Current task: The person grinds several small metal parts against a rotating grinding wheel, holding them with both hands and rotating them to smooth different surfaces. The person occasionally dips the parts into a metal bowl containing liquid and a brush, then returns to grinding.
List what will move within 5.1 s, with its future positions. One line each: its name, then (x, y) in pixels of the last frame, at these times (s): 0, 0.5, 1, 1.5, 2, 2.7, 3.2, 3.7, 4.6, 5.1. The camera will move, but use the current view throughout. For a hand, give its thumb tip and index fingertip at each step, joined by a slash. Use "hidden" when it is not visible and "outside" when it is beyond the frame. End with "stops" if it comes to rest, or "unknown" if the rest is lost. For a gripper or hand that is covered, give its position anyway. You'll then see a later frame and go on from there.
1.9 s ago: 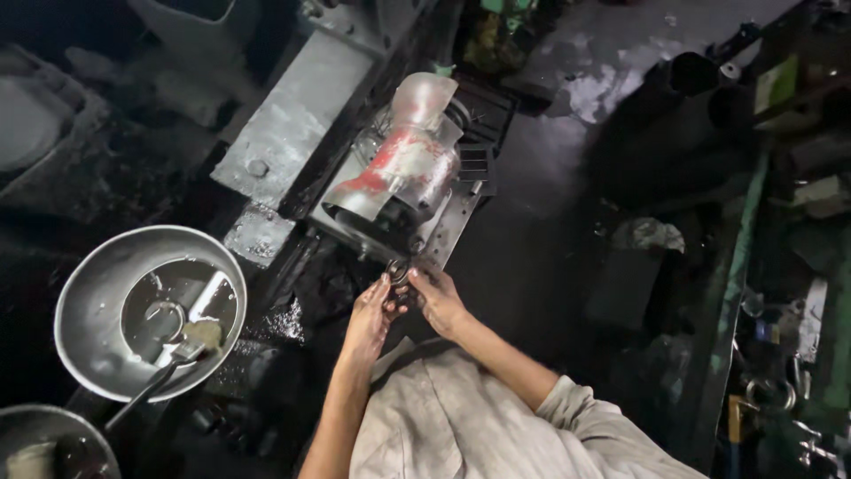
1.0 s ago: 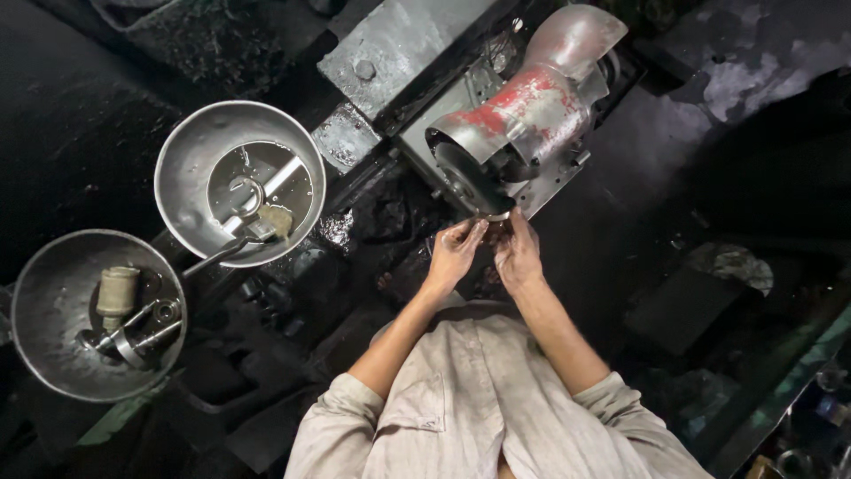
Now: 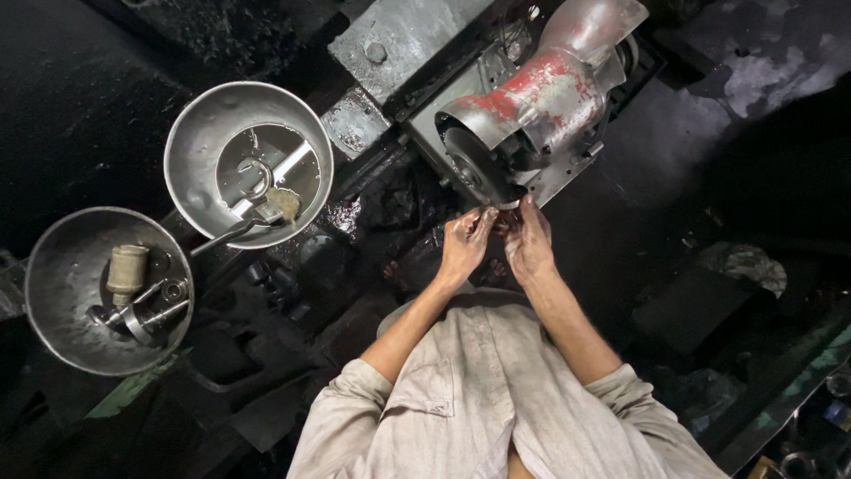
small steel ball bearing: (507, 205) (508, 204) (517, 208) (527, 218) (506, 199) (498, 198) (510, 207) (485, 227) (509, 233) (493, 201)
left hand: (494, 212)/(495, 212) (495, 211)/(497, 213) (499, 218)/(509, 223) (508, 218)/(515, 216) (495, 205)/(504, 202) (489, 201)/(498, 203) (499, 216)/(505, 218) (478, 242)/(482, 241) (494, 240)/(498, 242) (483, 207)/(489, 211)
right hand: (530, 199)/(511, 197) (531, 197)/(511, 196) (538, 209)/(522, 202) (516, 221)/(521, 206) (500, 204)/(503, 196) (496, 204)/(499, 195) (513, 217)/(513, 206) (498, 244)/(495, 237) (512, 226)/(508, 218) (498, 204)/(503, 192)

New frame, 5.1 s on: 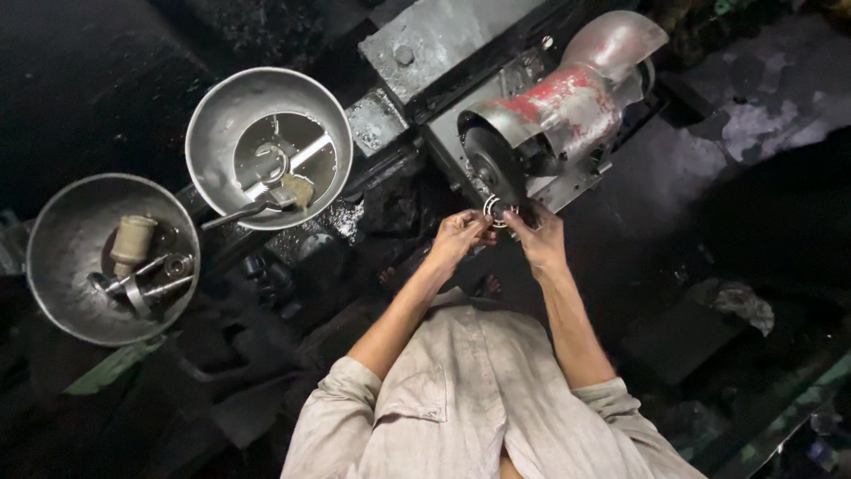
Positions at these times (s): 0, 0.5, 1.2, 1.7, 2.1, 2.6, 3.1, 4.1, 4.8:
small steel ball bearing: (500, 210) (508, 237) (503, 218) (505, 217) (504, 215) (513, 221) stops
left hand: (490, 215)/(495, 220) (500, 239)/(506, 242) (483, 211)/(493, 221) (484, 211)/(493, 220) (484, 210)/(494, 217) (496, 230)/(504, 222) (505, 222)/(510, 220) stops
right hand: (506, 213)/(511, 202) (512, 247)/(513, 221) (498, 220)/(504, 205) (498, 220)/(502, 209) (499, 220)/(503, 208) (525, 220)/(518, 214) (537, 205)/(518, 202) stops

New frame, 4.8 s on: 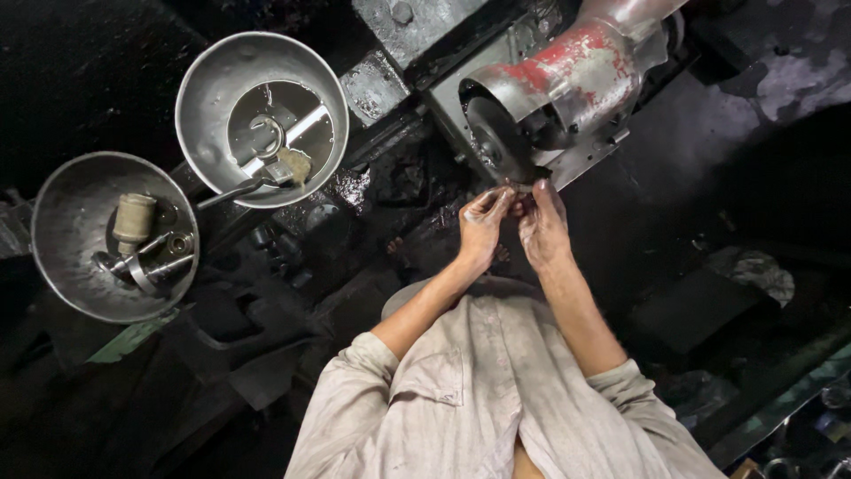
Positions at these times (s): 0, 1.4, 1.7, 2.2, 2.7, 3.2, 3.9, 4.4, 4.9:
small steel ball bearing: (521, 188) (523, 194) (515, 179) (530, 212) (507, 182) (523, 185) (521, 196) (501, 189) (508, 184)
left hand: (510, 194)/(514, 190) (515, 205)/(518, 199) (508, 192)/(513, 188) (524, 225)/(528, 224) (504, 192)/(511, 194) (523, 192)/(531, 194) (513, 202)/(520, 200) (494, 198)/(500, 200) (500, 185)/(506, 189)
right hand: (541, 181)/(525, 177) (527, 204)/(530, 189) (521, 187)/(519, 177) (546, 210)/(544, 199) (513, 190)/(513, 186) (532, 193)/(539, 176) (532, 200)/(533, 186) (511, 196)/(508, 194) (513, 189)/(516, 178)

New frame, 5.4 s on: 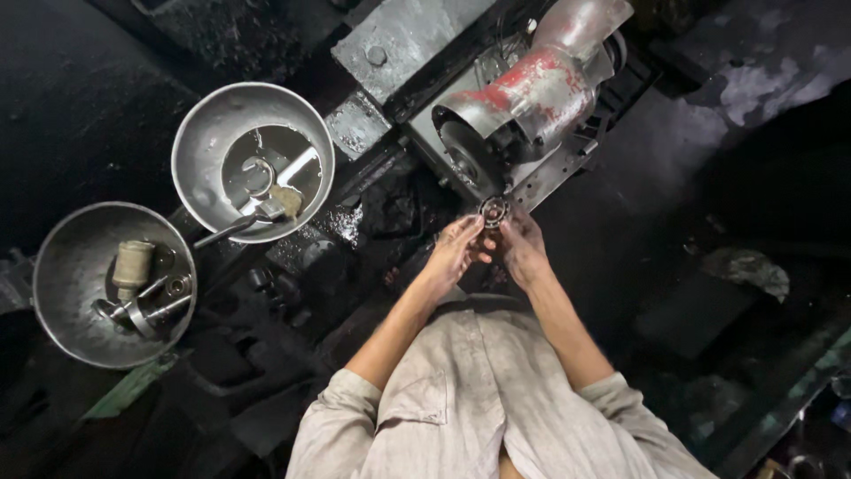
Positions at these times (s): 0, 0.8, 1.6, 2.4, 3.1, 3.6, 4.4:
small steel ball bearing: (493, 210) (486, 204) (506, 204) (505, 200) (509, 200) (447, 247) (292, 151)
left hand: (480, 219)/(492, 220) (469, 205)/(483, 207) (493, 211)/(505, 208) (495, 208)/(504, 207) (500, 205)/(509, 203) (461, 246)/(464, 243) (335, 172)/(300, 127)
right hand: (500, 218)/(495, 205) (491, 206)/(489, 197) (524, 192)/(510, 193) (525, 188)/(513, 193) (532, 186)/(509, 194) (452, 271)/(444, 232) (444, 274)/(437, 262)

